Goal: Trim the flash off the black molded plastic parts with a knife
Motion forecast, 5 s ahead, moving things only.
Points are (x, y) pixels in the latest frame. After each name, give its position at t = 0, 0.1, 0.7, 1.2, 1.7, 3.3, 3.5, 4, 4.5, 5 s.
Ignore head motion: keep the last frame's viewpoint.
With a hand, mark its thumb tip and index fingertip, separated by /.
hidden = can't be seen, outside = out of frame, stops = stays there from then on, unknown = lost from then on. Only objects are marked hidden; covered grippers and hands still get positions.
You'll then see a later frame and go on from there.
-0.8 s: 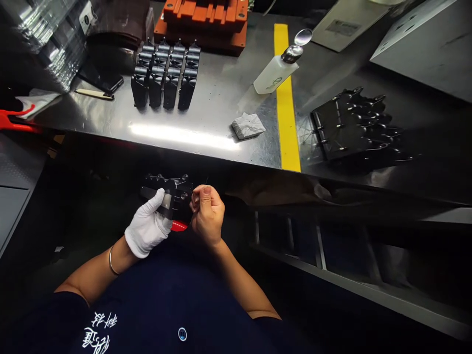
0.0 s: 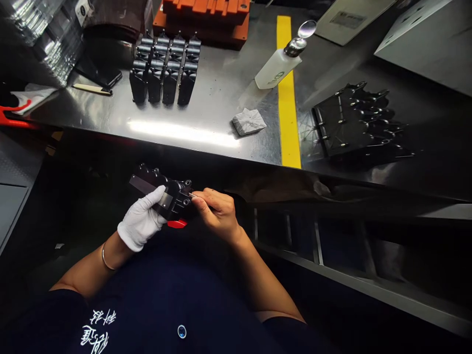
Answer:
black molded plastic part with a pale strip: (161, 192) (160, 192) (161, 200) (133, 182) (134, 185) (159, 193) (160, 193) (163, 194) (170, 203) (170, 205)
slim trimming knife: (197, 198) (197, 197) (207, 175) (189, 202) (191, 199) (219, 204) (219, 204) (215, 210) (209, 204) (198, 196)
left hand: (161, 190)/(171, 183) (161, 191)/(171, 183) (157, 198)/(160, 188) (162, 196)/(149, 174) (162, 202)/(155, 188) (170, 198)/(174, 198) (171, 197)/(175, 197) (174, 200)/(177, 199) (169, 190)/(177, 204) (165, 188)/(165, 197)
right hand: (194, 198)/(186, 200) (193, 197)/(186, 200) (200, 177)/(191, 180) (185, 201)/(183, 215) (186, 197)/(182, 208) (188, 213)/(198, 219) (189, 213)/(199, 219) (191, 224)/(204, 231) (187, 229)/(180, 205) (192, 196)/(184, 192)

